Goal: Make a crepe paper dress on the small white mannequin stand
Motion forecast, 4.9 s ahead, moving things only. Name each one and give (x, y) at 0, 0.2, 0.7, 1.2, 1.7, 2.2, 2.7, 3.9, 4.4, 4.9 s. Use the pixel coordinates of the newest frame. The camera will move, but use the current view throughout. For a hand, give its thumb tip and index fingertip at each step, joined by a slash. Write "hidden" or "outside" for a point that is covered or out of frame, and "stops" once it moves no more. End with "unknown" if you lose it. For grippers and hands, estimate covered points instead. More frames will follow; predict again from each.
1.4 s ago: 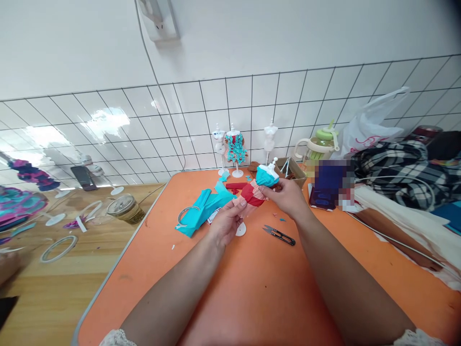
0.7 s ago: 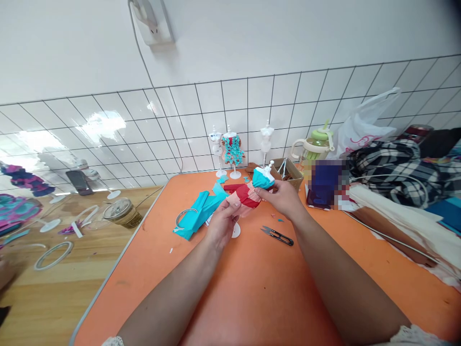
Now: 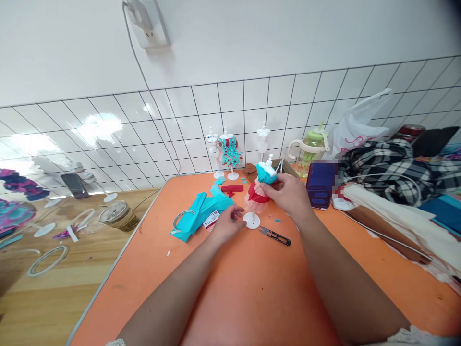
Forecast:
small white mannequin stand with turquoise bodice: (266, 176) (256, 178) (244, 182) (242, 178) (243, 176) (256, 159) (276, 176) (262, 178) stops
pink and red crepe paper skirt: (258, 196) (253, 200) (244, 204) (245, 198) (245, 196) (257, 182) (272, 196) (264, 199) stops
black thread snips: (276, 236) (276, 236) (276, 236) (269, 231) (270, 225) (277, 233) stops
left hand: (247, 220)/(243, 211) (253, 224)/(247, 218) (244, 222)/(242, 228) (247, 219)/(247, 213) (255, 211)/(252, 207) (270, 227)/(272, 220) (281, 239)/(283, 235) (269, 230)/(269, 233) (267, 229)/(266, 234) (266, 229)/(259, 238)
right hand: (262, 184)/(269, 189) (254, 188)/(262, 189) (251, 189)/(256, 177) (269, 234)/(268, 233) (271, 228)/(271, 226) (279, 212)/(274, 200) (284, 225)/(278, 210) (272, 216)/(274, 217) (282, 208)/(278, 207) (275, 213)/(274, 216)

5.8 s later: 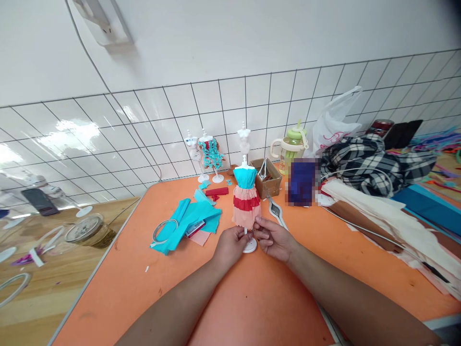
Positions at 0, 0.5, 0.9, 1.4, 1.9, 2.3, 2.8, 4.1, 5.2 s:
small white mannequin stand with turquoise bodice: (246, 181) (255, 180) (250, 181) (250, 181) (250, 180) (251, 179) (247, 181) (214, 161) (218, 169)
pink and red crepe paper skirt: (246, 205) (254, 203) (251, 202) (250, 201) (250, 201) (248, 201) (238, 197) (201, 183) (202, 192)
black thread snips: (259, 238) (259, 238) (259, 238) (259, 238) (259, 238) (259, 238) (256, 231) (190, 242) (189, 225)
left hand: (251, 235)/(244, 243) (257, 235)/(256, 232) (257, 236)/(256, 229) (257, 235)/(256, 230) (250, 227)/(254, 231) (249, 227)/(250, 230) (233, 222)/(234, 224) (184, 227)/(191, 230) (174, 223)/(187, 226)
right hand: (256, 218)/(259, 222) (257, 217)/(259, 220) (257, 216)/(259, 220) (256, 218)/(258, 222) (256, 217)/(257, 221) (269, 210)/(270, 216) (258, 233)/(265, 229) (220, 237)/(218, 248) (214, 215)/(217, 231)

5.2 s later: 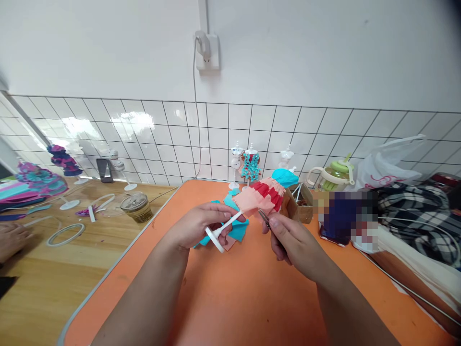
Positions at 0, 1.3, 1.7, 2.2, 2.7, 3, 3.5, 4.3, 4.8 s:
small white mannequin stand with turquoise bodice: (283, 180) (273, 162) (283, 177) (303, 185) (309, 183) (311, 191) (304, 194) (263, 232) (268, 229)
pink and red crepe paper skirt: (262, 196) (255, 183) (263, 195) (278, 202) (284, 207) (289, 218) (288, 222) (255, 253) (261, 255)
black thread snips: (265, 220) (279, 239) (289, 244) (289, 244) (289, 244) hidden hidden hidden hidden
left hand: (233, 216)/(242, 222) (238, 212)/(236, 219) (241, 219)/(242, 222) (257, 229)/(256, 234) (259, 231)/(258, 238) (254, 237)/(256, 243) (255, 245)/(254, 253) (250, 251)/(241, 241) (260, 240)/(259, 242)
right hand: (269, 219)/(264, 236) (279, 242)/(285, 244) (279, 218)/(278, 224) (294, 204)/(298, 213) (304, 202)/(302, 212) (310, 208)/(312, 221) (304, 207)/(308, 219) (263, 244)/(266, 252) (266, 247)/(265, 252)

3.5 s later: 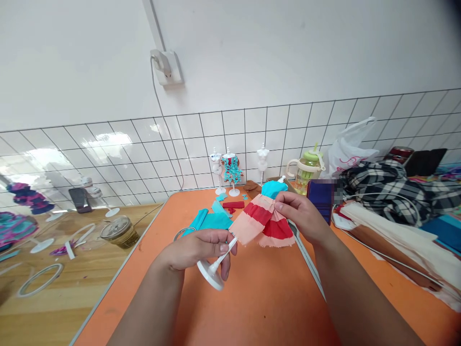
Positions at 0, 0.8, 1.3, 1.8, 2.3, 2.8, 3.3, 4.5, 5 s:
small white mannequin stand with turquoise bodice: (272, 191) (250, 233) (255, 229) (254, 229) (252, 229) (252, 228) (250, 230) (249, 230) (242, 229)
pink and red crepe paper skirt: (262, 220) (245, 255) (252, 256) (252, 255) (251, 256) (249, 257) (248, 258) (248, 257) (244, 255)
left hand: (232, 249)/(234, 257) (239, 255)/(229, 246) (249, 241)/(249, 243) (247, 240)/(247, 243) (245, 240)/(245, 241) (247, 240)/(247, 244) (244, 236)/(243, 238) (244, 235)/(242, 237) (234, 230)/(238, 232)
right hand: (274, 204)/(281, 214) (252, 244)/(257, 251) (256, 247)/(256, 251) (256, 248)/(257, 252) (255, 247)/(255, 251) (254, 245)/(253, 247) (254, 246)/(254, 248) (259, 248)/(253, 246) (261, 251)/(254, 250)

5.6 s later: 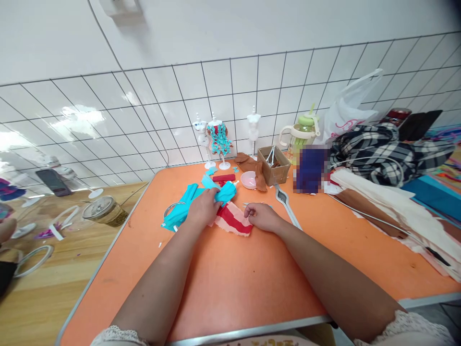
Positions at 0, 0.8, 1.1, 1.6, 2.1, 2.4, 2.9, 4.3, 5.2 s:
small white mannequin stand with turquoise bodice: (225, 193) (238, 190) (240, 190) (237, 190) (227, 189) (221, 191) (222, 189) (211, 185) (204, 194)
pink and red crepe paper skirt: (234, 220) (237, 216) (244, 222) (245, 222) (235, 222) (234, 221) (241, 219) (233, 221) (252, 241)
left hand: (221, 202)/(220, 192) (231, 199)/(230, 189) (233, 202)/(233, 191) (228, 199)/(229, 190) (223, 194)/(221, 188) (214, 194)/(222, 190) (215, 190)/(231, 193) (218, 192)/(225, 188) (212, 204)/(199, 179)
right hand: (252, 220)/(246, 219) (244, 200)/(246, 195) (242, 204)/(242, 206) (241, 205)/(243, 209) (241, 209)/(245, 211) (243, 211)/(247, 212) (251, 205)/(253, 207) (248, 213)/(251, 214) (259, 225)/(259, 223)

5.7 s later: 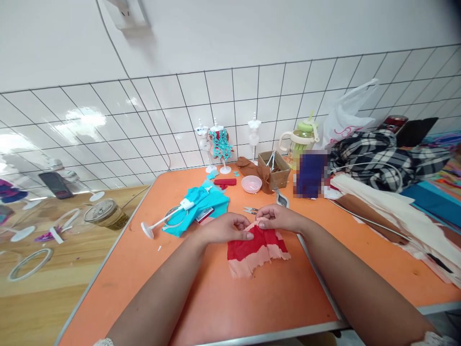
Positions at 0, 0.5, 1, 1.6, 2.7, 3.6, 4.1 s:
pink and red crepe paper skirt: (255, 247) (251, 245) (252, 245) (247, 238) (251, 239) (242, 226) (243, 228)
left hand: (254, 237)/(253, 234) (248, 243)/(250, 237) (253, 230)/(251, 233) (245, 228)/(242, 215) (244, 249)/(246, 225) (239, 225)/(243, 226) (241, 227)/(241, 230)
right hand: (258, 227)/(257, 225) (254, 229)/(255, 230) (251, 226)/(252, 227) (258, 221)/(253, 218) (255, 221)/(251, 222) (248, 227)/(247, 222) (248, 226)/(245, 231)

